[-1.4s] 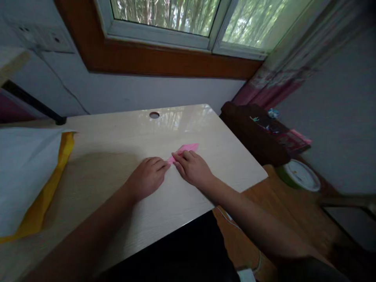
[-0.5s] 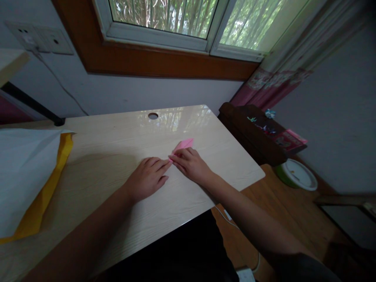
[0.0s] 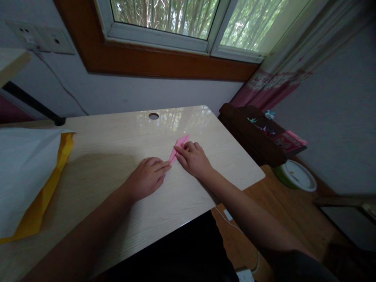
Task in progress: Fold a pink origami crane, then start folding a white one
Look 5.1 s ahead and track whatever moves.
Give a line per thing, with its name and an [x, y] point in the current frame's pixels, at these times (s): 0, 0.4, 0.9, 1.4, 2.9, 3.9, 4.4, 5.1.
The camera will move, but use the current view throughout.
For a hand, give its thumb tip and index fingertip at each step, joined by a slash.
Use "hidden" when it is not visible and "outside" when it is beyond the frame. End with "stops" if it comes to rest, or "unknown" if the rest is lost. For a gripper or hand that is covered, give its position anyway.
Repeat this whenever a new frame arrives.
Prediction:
pink origami paper crane: [178, 149] [177, 148] [173, 148] [171, 149] [163, 157] [160, 146] [157, 145] [157, 146]
left hand: [164, 176]/[173, 168] [164, 176]/[174, 169] [164, 173]/[172, 166] [160, 174]/[171, 168] [161, 166]/[165, 158] [157, 168]/[160, 157] [159, 170]/[158, 154] [160, 172]/[160, 157]
right hand: [177, 156]/[175, 147] [178, 152]/[177, 144] [172, 152]/[170, 144] [168, 153]/[170, 143] [159, 142]/[161, 138] [172, 133]/[169, 133] [161, 142]/[162, 141] [162, 143]/[162, 134]

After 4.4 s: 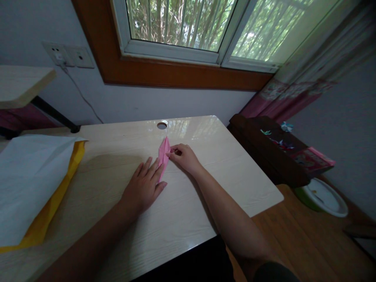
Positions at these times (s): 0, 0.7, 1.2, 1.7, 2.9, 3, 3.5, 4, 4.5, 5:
pink origami paper crane: [164, 156] [164, 157] [164, 158] [162, 158] [163, 159] [163, 159] [164, 159] [164, 162] [164, 163] [160, 166]
left hand: [164, 183]/[165, 165] [165, 185]/[166, 168] [164, 185]/[167, 168] [164, 185]/[167, 170] [160, 189]/[168, 185] [160, 189]/[168, 186] [161, 184]/[168, 174] [160, 176]/[163, 164] [157, 172]/[160, 163] [153, 166]/[152, 154]
right hand: [168, 153]/[169, 151] [169, 154]/[169, 144] [163, 161]/[164, 150] [162, 159]/[164, 150] [162, 156]/[167, 145] [161, 155]/[168, 143] [162, 154]/[167, 143] [161, 157]/[164, 147] [164, 155]/[164, 146] [161, 160]/[160, 154]

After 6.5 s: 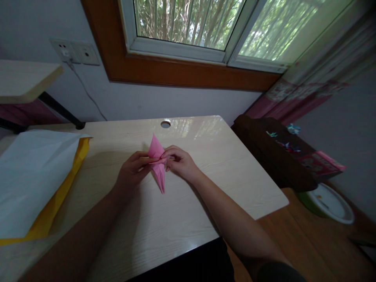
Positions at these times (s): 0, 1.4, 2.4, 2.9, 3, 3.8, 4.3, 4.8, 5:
left hand: [153, 166]/[157, 160] [151, 162]/[151, 160] [152, 165]/[152, 162] [151, 162]/[152, 160] [150, 161]/[152, 159] [156, 164]/[148, 160] [153, 162]/[146, 159] [156, 164]/[150, 155] [154, 162]/[148, 154]
right hand: [163, 162]/[163, 159] [162, 160]/[160, 159] [164, 163]/[159, 162] [166, 162]/[159, 163] [166, 161]/[159, 163] [159, 163]/[162, 155] [158, 165]/[163, 154] [159, 163]/[160, 151] [161, 161]/[162, 150]

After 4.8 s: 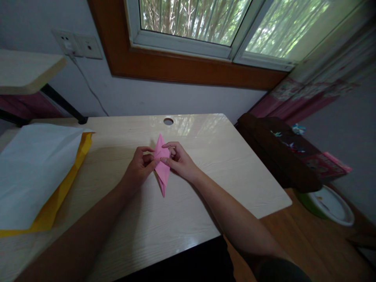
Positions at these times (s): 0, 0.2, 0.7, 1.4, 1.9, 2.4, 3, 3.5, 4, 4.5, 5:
pink origami paper crane: [162, 163] [161, 162] [162, 160] [157, 160] [159, 159] [159, 154] [161, 151] [160, 152] [156, 156] [153, 162] [158, 155]
left hand: [159, 160]/[153, 152] [157, 158]/[151, 151] [159, 159]/[155, 151] [152, 158]/[152, 156] [154, 160]/[155, 155] [154, 162]/[156, 158] [157, 161]/[155, 160] [156, 158]/[149, 147] [157, 159]/[156, 153] [153, 153]/[155, 153] [151, 152]/[149, 152]
right hand: [162, 160]/[163, 147] [164, 158]/[165, 147] [167, 156]/[169, 142] [165, 157]/[163, 156] [170, 158]/[164, 157] [166, 163]/[165, 159] [165, 158]/[166, 159] [163, 157]/[168, 151] [159, 163]/[161, 160] [158, 165]/[159, 164] [168, 152]/[174, 146]

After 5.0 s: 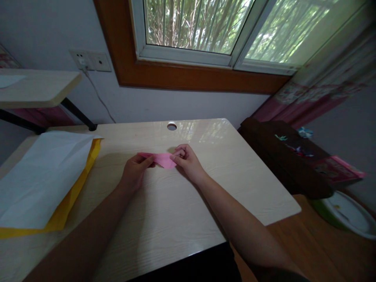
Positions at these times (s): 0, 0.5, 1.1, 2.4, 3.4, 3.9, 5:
pink origami paper crane: [162, 160] [169, 159] [164, 170] [165, 172] [164, 171] [164, 167] [163, 160]
left hand: [156, 157]/[154, 157] [161, 163]/[161, 165] [165, 169]/[163, 171] [163, 164]/[162, 168] [161, 161]/[161, 166] [162, 162]/[160, 167] [168, 168]/[168, 171]
right hand: [171, 157]/[177, 151] [178, 151]/[182, 145] [167, 163]/[169, 155] [168, 161]/[171, 152] [165, 162]/[168, 166] [166, 161]/[168, 165] [167, 159]/[169, 164]

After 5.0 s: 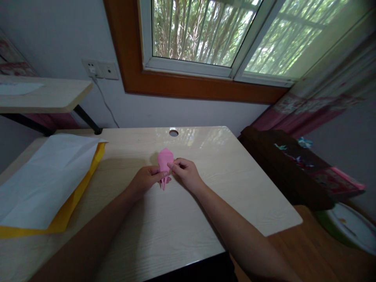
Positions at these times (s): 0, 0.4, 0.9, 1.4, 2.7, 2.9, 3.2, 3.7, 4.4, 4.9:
pink origami paper crane: [165, 165] [167, 168] [169, 165] [170, 163] [162, 172] [161, 177] stops
left hand: [169, 173]/[169, 176] [170, 177]/[168, 181] [168, 174]/[168, 181] [168, 175]/[167, 182] [162, 168]/[164, 170] [161, 167]/[162, 168] stops
right hand: [169, 165]/[170, 169] [170, 164]/[173, 169] [173, 160]/[175, 165] [174, 159]/[176, 165] [165, 169]/[167, 173] [163, 173]/[167, 178] [163, 171]/[167, 176] [166, 167]/[169, 173] [166, 165]/[167, 171] [166, 162]/[166, 169]

